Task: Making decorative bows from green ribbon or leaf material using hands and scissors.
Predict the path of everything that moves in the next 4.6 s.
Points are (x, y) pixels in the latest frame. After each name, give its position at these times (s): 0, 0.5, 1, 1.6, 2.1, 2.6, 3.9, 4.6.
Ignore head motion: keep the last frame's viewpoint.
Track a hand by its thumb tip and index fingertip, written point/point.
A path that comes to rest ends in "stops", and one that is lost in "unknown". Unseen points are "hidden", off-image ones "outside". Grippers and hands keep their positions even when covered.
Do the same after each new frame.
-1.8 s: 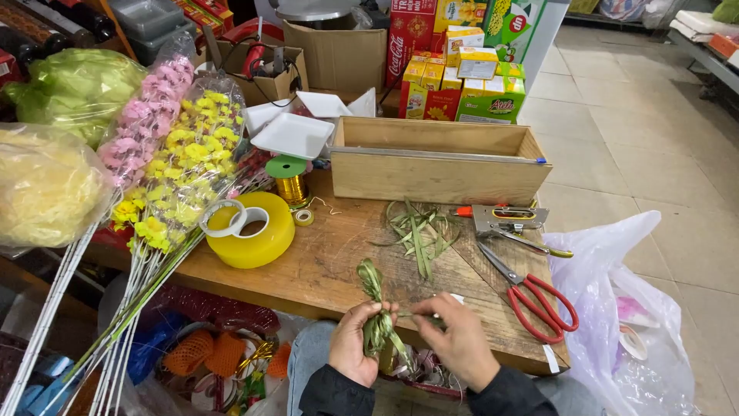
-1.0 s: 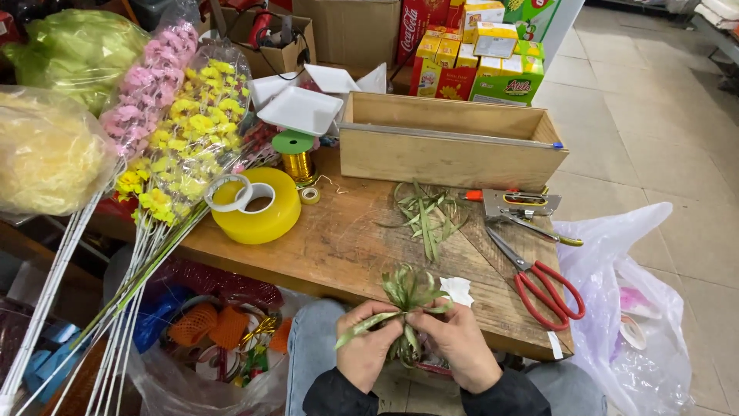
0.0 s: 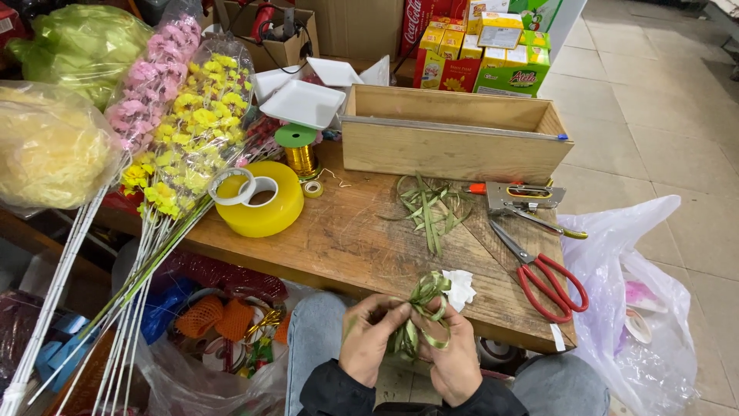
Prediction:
green ribbon bow: (418, 313) (400, 320) (413, 339) (407, 306) hidden hidden (443, 376) (440, 365)
left hand: (408, 308)/(407, 303) (399, 317)/(406, 310) (408, 334)/(405, 333) (390, 303)/(391, 303) unknown
right hand: (417, 312)/(423, 306) (409, 320)/(405, 317) (416, 321)/(412, 317) (461, 298)/(444, 292) (433, 304)/(433, 299) outside (500, 373)/(483, 367) (464, 343)/(464, 333)

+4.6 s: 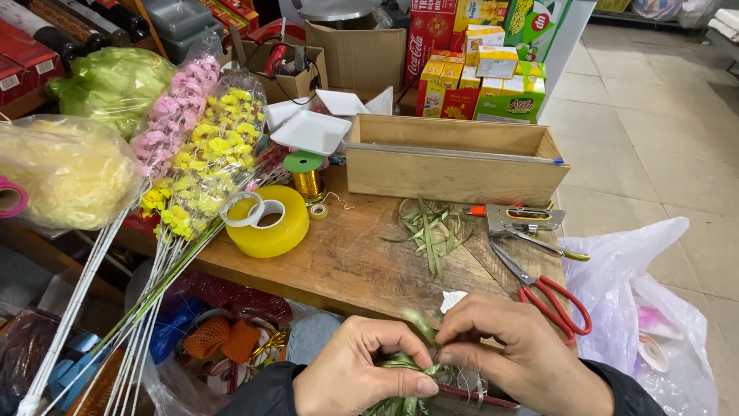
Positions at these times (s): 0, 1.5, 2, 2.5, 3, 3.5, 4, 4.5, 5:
green ribbon bow: (418, 376) hidden (560, 325) (474, 377) (442, 375) (455, 383) (470, 415) (447, 380) (435, 344)

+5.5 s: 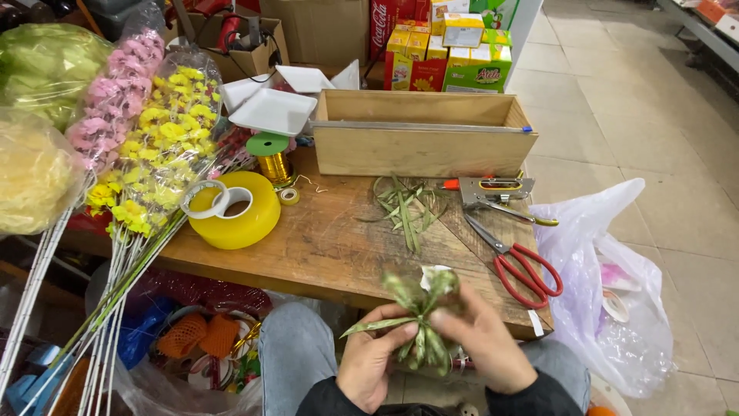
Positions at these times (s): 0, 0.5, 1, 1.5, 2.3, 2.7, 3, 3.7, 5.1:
green ribbon bow: (420, 322) (445, 309) (426, 302) (434, 319) (436, 307) (461, 294) (457, 265) (401, 218) (377, 247)
red-handled scissors: (513, 258) (513, 258) (513, 258) (513, 258) (513, 258) (513, 258) (513, 258) (513, 258) (435, 342)
left hand: (416, 327)/(410, 313) (404, 305)/(402, 299) (420, 314)/(417, 304) (425, 324)/(422, 330) (403, 312)/(404, 306) (417, 325)/(415, 297) (437, 328)/(434, 306) (387, 277)/(394, 262) (394, 303)/(390, 268)
right hand: (431, 318)/(425, 285) (455, 294)/(457, 296) (439, 318)/(438, 275) (449, 310)/(448, 267) (452, 297)/(449, 289) (483, 269)/(472, 267) (483, 247)/(470, 243) (436, 225)/(439, 208) (443, 355)/(439, 373)

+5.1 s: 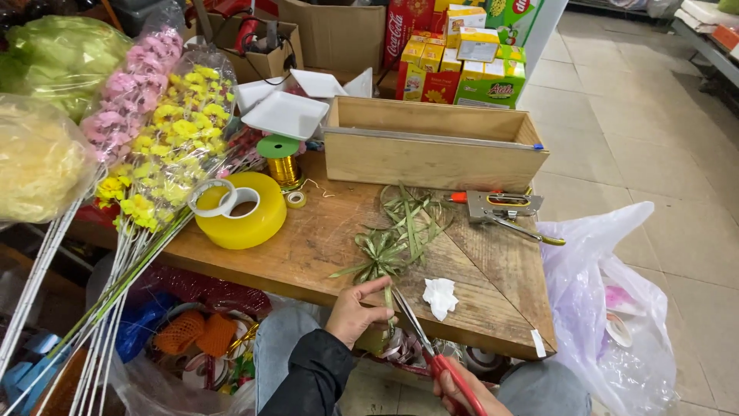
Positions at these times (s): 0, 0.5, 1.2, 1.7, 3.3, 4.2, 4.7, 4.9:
green ribbon bow: (379, 257) (376, 258) (374, 259) (370, 257) outside hidden hidden hidden
red-handled scissors: (433, 356) (425, 354) (424, 351) (503, 293) hidden (499, 293) stops
long green ribbon strip: hidden hidden hidden hidden (233, 202) (387, 99) (592, 240) (636, 205)
left hand: (393, 313)/(391, 278) (393, 313)/(389, 281) (393, 313)/(388, 283) (373, 292)/(366, 256) outside (265, 305)/(270, 288) (142, 196)/(139, 166) (344, 238)/(348, 196)
right hand: (440, 370)/(435, 387) (433, 357)/(419, 375) (433, 357)/(422, 378) (502, 311)/(518, 310) (239, 181)/(214, 160) (517, 292)/(503, 285) outside (733, 195)/(669, 191)

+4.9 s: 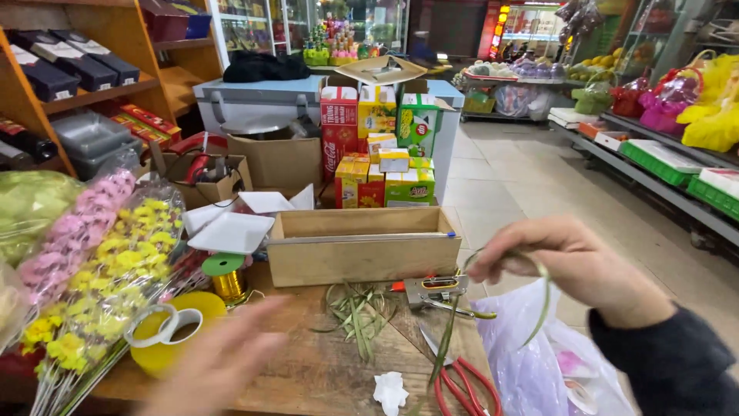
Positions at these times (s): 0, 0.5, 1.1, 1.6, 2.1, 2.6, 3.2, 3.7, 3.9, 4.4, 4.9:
long green ribbon strip: (464, 277) (475, 320) (375, 384) (411, 352) (391, 325) (390, 323) (389, 324) (402, 339) (395, 339) (386, 354) (400, 336)
left hand: (278, 339)/(284, 300) (372, 377)/(385, 348) (367, 377)/(382, 363) (358, 375)/(368, 361) (373, 363)/(385, 354) (394, 357)/(386, 330) (365, 357)/(366, 341) (405, 368)/(401, 347) (404, 366)/(402, 357) (395, 361)/(402, 379) (398, 365)/(386, 365)
right hand: (508, 264)/(481, 265) (567, 364)/(513, 347) (406, 402)/(404, 410) (450, 355)/(444, 327) (391, 313)/(396, 286) (385, 305)/(390, 282) (398, 311)/(404, 291) (399, 314)/(408, 288) (393, 315)/(402, 288) (392, 348)/(387, 326) (398, 343)/(407, 352)

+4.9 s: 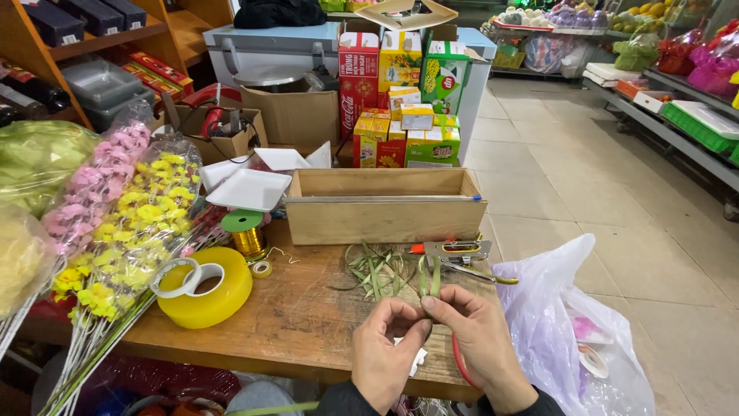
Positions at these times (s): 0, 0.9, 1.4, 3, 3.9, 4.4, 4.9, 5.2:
long green ribbon strip: (428, 295) (420, 315) (423, 318) hidden (375, 404) (406, 369) (376, 383) (376, 401)
left hand: (426, 323)/(414, 323) (421, 326)/(421, 304) (421, 335)/(422, 306) (367, 243)/(359, 227) (404, 345)/(411, 349) (366, 324)/(358, 322) (329, 344)/(328, 343) (327, 399)/(318, 399)
right hand: (426, 302)/(436, 312) (427, 313)/(410, 310) (424, 320)/(408, 312) unknown

